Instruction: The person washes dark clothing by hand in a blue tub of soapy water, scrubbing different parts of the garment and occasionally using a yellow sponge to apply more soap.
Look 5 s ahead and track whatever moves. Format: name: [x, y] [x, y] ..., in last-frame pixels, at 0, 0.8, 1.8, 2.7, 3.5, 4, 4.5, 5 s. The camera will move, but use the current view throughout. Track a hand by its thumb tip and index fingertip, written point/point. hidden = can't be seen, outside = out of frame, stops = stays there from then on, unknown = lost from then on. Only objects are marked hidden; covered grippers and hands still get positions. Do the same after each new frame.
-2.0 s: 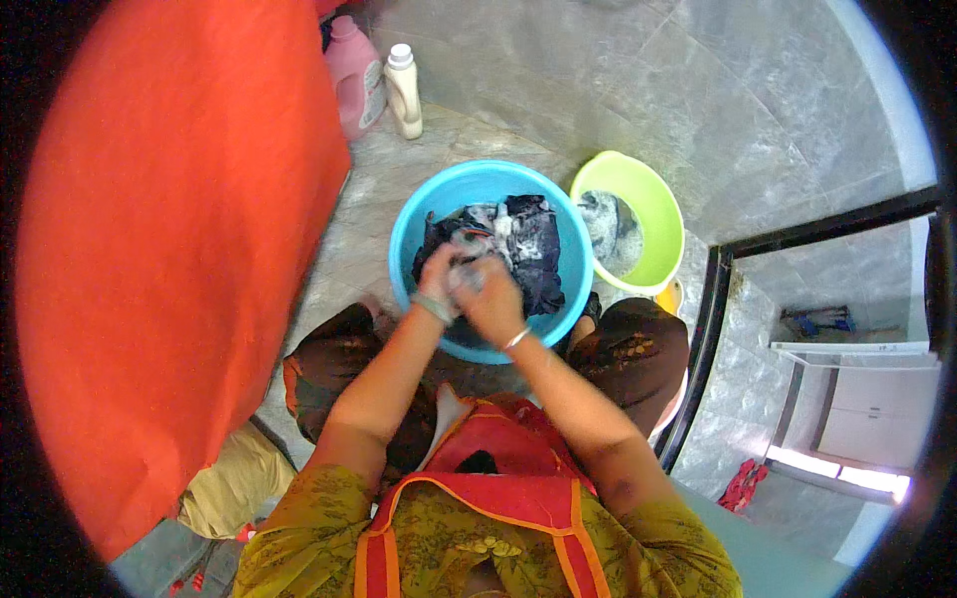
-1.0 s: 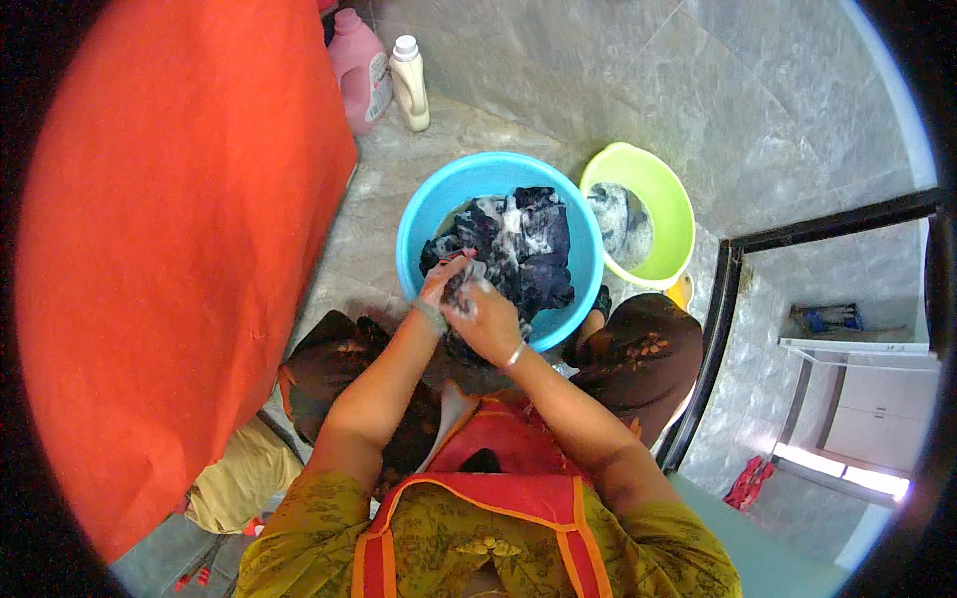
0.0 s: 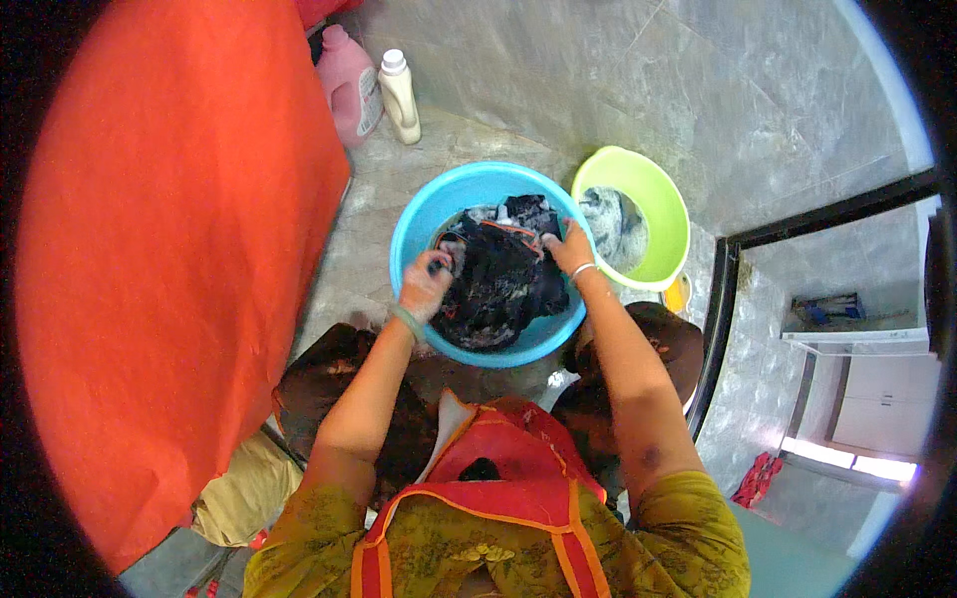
dark navy garment: [495, 275] [531, 254] [500, 261] [538, 268] [505, 266] [501, 259] [528, 258] [510, 298]
left hand: [444, 270]/[443, 261] [482, 307]/[472, 271] [419, 219]/[422, 218] [414, 245]/[398, 242] [454, 261]/[430, 233] [492, 327]/[480, 282] [478, 265]/[466, 251] [502, 226]/[498, 207]
right hand: [544, 235]/[566, 219] [582, 187]/[586, 176] [581, 263]/[587, 240] [695, 214]/[696, 189] [549, 339]/[536, 319] [549, 217]/[562, 220] [580, 149]/[567, 150] [509, 242]/[508, 214]

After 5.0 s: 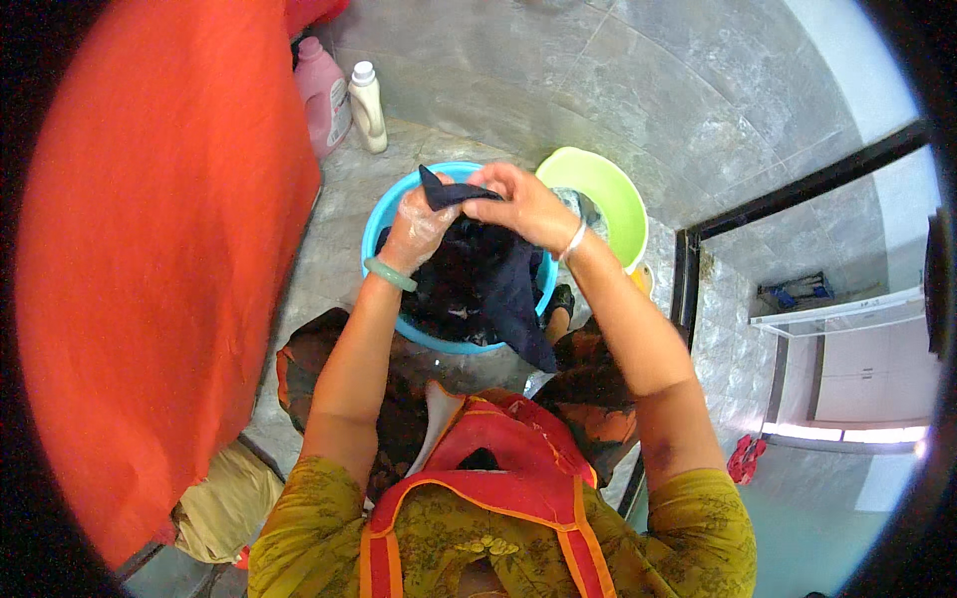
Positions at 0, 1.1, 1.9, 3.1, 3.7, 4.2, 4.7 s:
dark navy garment: [476, 277] [544, 146] [453, 268] [362, 290] [378, 286] [470, 260] [464, 256]
yellow soap bar: [640, 280] [640, 280] hidden [615, 287] [631, 288] [655, 222] [371, 302]
right hand: [471, 222]/[469, 199] [713, 17]/[693, 6] [518, 188]/[511, 170] [620, 291]/[635, 283] [636, 287]/[642, 285] [657, 211]/[639, 205] [377, 311]/[378, 266]

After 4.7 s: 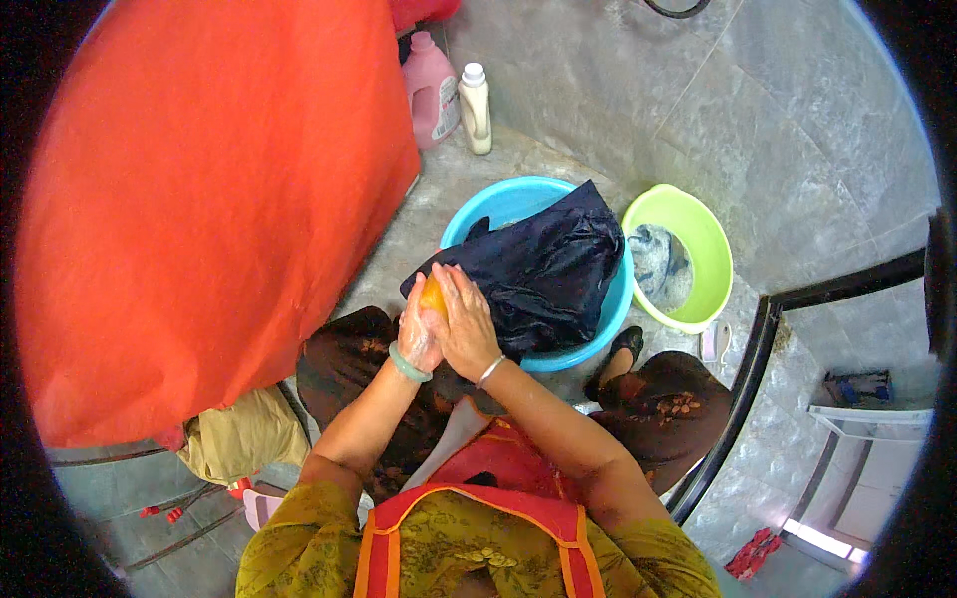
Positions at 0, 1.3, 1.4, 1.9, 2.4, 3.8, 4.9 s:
dark navy garment: [531, 272] [493, 299] [493, 298] [493, 300] [522, 288] [498, 308] [543, 280]
yellow soap bar: [434, 295] [553, 230] [559, 227] [543, 236] hidden hidden [486, 249]
left hand: [420, 277]/[450, 269] [407, 314]/[442, 304] [406, 315]/[439, 303] [417, 316]/[443, 304] [432, 325]/[452, 316] [429, 337]/[443, 332] [458, 287]/[487, 284]
right hand: [431, 304]/[443, 262] [549, 239]/[556, 217] [559, 239]/[567, 217] [543, 259]/[543, 226] [450, 290]/[457, 265] [501, 294]/[501, 265] [473, 264]/[479, 234]

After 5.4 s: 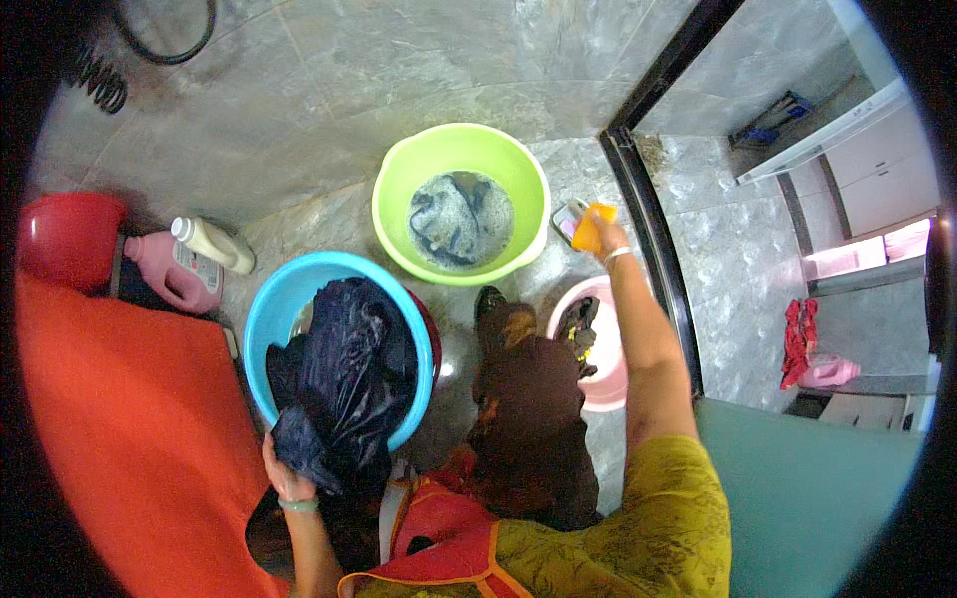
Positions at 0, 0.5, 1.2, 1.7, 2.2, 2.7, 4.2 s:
dark navy garment: [344, 381] [344, 387] [323, 394] [326, 406] [329, 433] [312, 430] [328, 396]
yellow soap bar: [594, 227] [574, 228] stops
left hand: [268, 432]/[286, 414] [274, 440]/[285, 430] [380, 469]/[374, 447] [344, 465]/[343, 442] [301, 410]/[295, 400] [267, 405]/[264, 395] [247, 369]/[257, 357]
right hand: [591, 211]/[587, 209] [561, 234]/[558, 241] [318, 348]/[316, 319] [289, 320]/[290, 319] [303, 376]/[293, 366] [324, 394]/[298, 372] [262, 336]/[261, 322]

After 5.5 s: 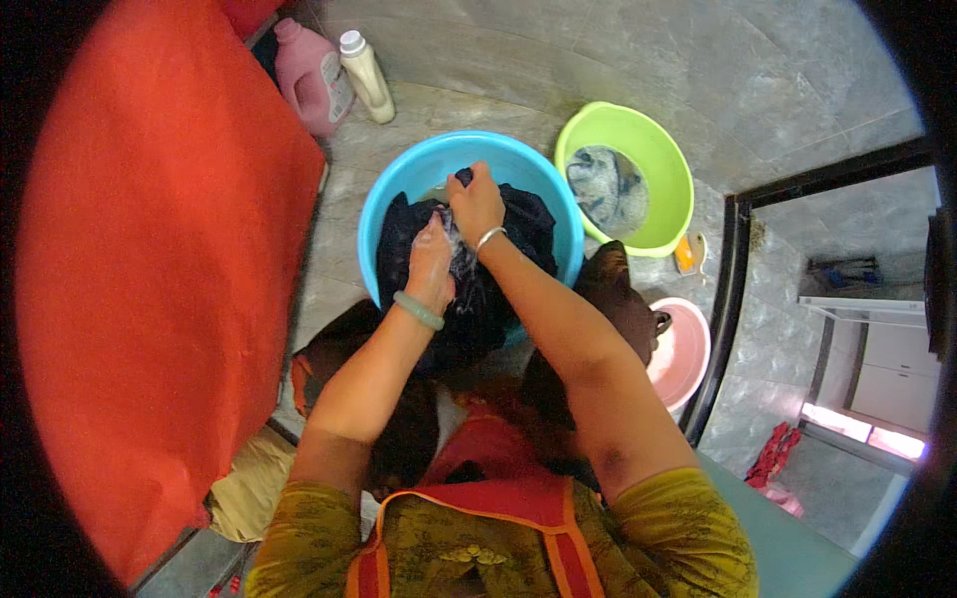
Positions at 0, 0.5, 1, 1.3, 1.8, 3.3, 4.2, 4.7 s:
dark navy garment: [471, 277] [454, 262] [448, 280] [471, 281] [475, 268] [468, 278] [480, 267] [455, 272]
left hand: [427, 208]/[448, 208] [376, 177]/[424, 170] [391, 176]/[417, 183] [429, 194]/[444, 197] [392, 197]/[405, 201] [429, 190]/[445, 187] [400, 183]/[420, 197] [439, 173]/[451, 172]
right hand: [446, 174]/[459, 176] [480, 144]/[481, 151] [436, 213]/[441, 197] [433, 190]/[446, 191] [394, 224]/[410, 226] [436, 187]/[445, 194] [413, 213]/[422, 210] [469, 157]/[460, 146]

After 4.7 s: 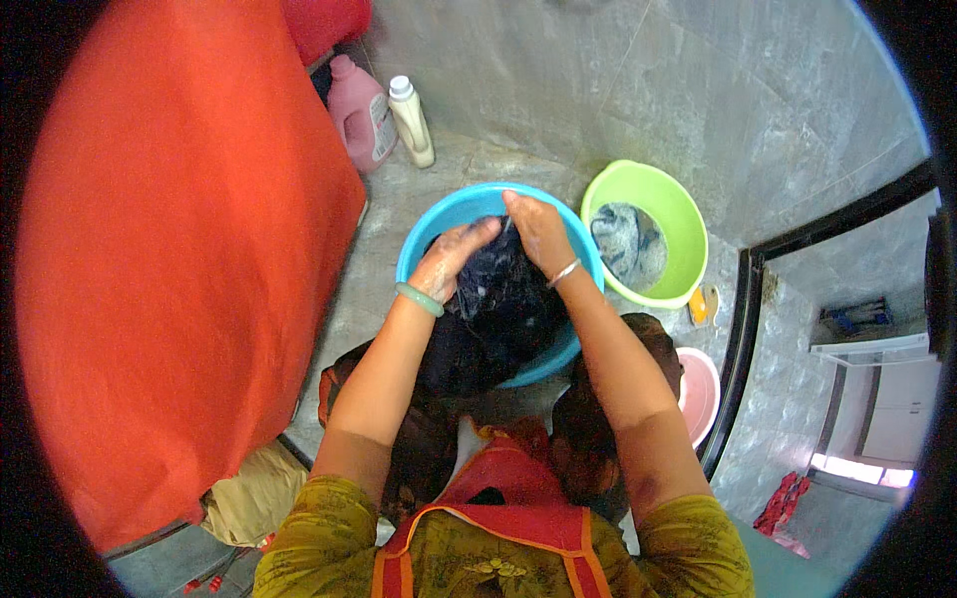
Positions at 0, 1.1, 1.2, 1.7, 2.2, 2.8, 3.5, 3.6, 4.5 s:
dark navy garment: [490, 306] [494, 321] [512, 301] [502, 319] [495, 301] [496, 316] [499, 319] [499, 309] [509, 318]
left hand: [486, 216]/[495, 216] [471, 235]/[485, 235] [464, 231]/[478, 230] [483, 226]/[497, 227] [506, 246]/[500, 231] [465, 220]/[481, 232] [509, 243]/[501, 245] [506, 270]/[500, 256] [480, 223]/[498, 223]
right hand: [512, 204]/[505, 193] [479, 216]/[484, 215] [451, 235]/[459, 228] [481, 223]/[494, 217] [535, 194]/[528, 202] [478, 229]/[488, 235] [516, 270]/[519, 247] [539, 249]/[539, 244] [492, 213]/[504, 220]

